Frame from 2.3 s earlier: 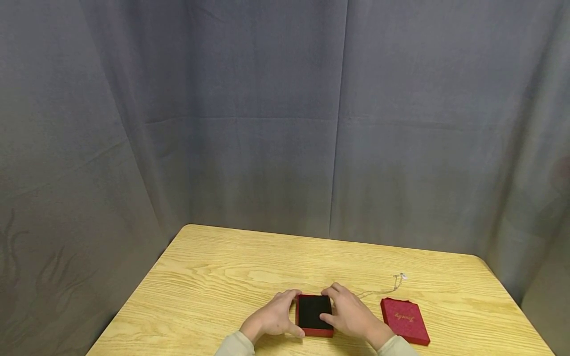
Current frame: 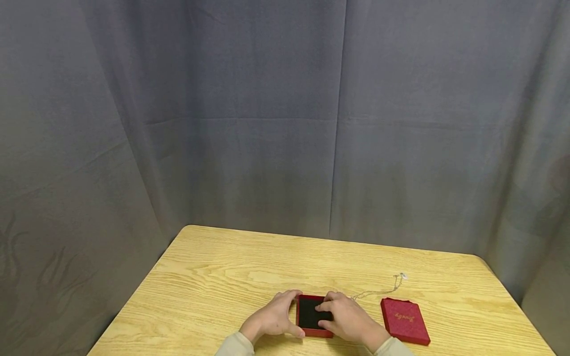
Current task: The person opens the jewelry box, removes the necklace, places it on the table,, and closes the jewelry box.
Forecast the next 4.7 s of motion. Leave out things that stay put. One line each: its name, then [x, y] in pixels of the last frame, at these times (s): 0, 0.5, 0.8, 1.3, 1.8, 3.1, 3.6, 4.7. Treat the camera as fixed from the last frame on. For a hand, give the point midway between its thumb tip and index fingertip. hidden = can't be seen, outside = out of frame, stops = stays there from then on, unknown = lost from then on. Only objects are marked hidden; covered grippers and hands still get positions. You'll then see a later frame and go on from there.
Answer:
right hand: [317, 309] [316, 309] [316, 307] [322, 300] [337, 299] [370, 298] [382, 301] [396, 312]

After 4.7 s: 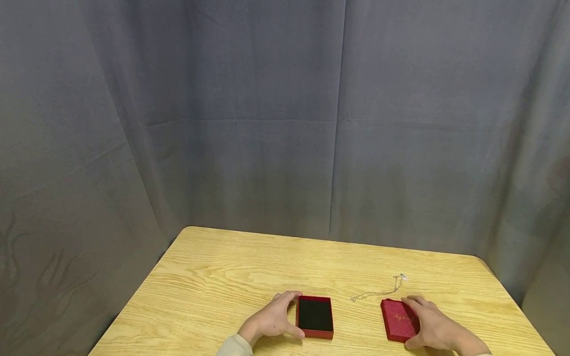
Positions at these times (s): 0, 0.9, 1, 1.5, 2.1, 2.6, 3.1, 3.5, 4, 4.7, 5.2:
red jewelry box lid with gold lettering: [404, 320] [405, 320] [405, 320] [403, 321] [393, 314] [384, 312] [375, 310] [368, 309] [358, 308] [345, 307] [336, 308]
right hand: [396, 313] [400, 316] [402, 316] [402, 318] [391, 311] [382, 309] [374, 306] [368, 305] [359, 302] [345, 302] [337, 302]

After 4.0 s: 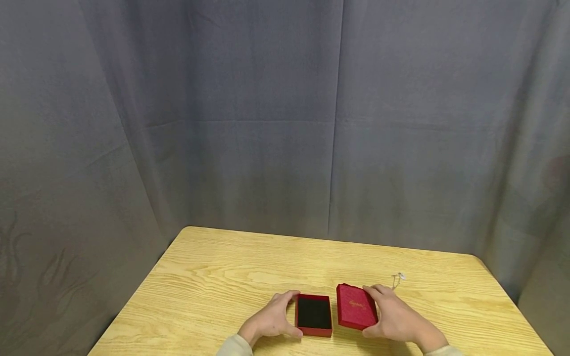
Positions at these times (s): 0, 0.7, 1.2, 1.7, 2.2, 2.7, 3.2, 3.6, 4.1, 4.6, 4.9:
red jewelry box lid with gold lettering: [356, 307] [343, 306] [335, 307] [330, 306] [324, 309] [320, 310] stops
right hand: [357, 300] [344, 301] [336, 301] [333, 300] [326, 303] [322, 303] stops

